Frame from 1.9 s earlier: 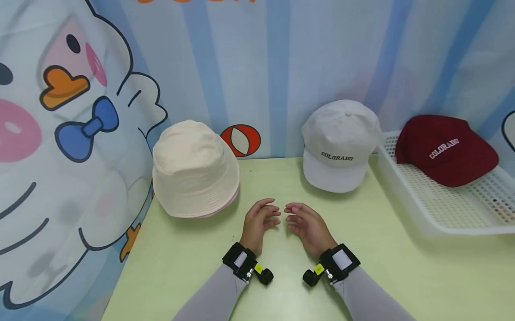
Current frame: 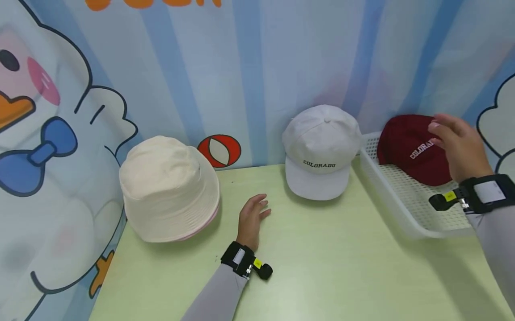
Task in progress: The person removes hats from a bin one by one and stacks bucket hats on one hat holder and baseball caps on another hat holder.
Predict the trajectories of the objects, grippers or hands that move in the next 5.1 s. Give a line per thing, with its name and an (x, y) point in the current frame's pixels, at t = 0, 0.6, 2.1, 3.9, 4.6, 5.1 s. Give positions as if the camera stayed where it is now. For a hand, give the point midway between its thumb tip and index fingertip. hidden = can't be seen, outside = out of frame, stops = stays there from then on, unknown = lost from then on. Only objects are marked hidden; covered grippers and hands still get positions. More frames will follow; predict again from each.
maroon Colorado baseball cap: (418, 148) (418, 148) (408, 147) hidden hidden hidden
left hand: (265, 196) (264, 197) (265, 197) (264, 199) (278, 199) unknown
right hand: (420, 121) (457, 140) (429, 140) unknown

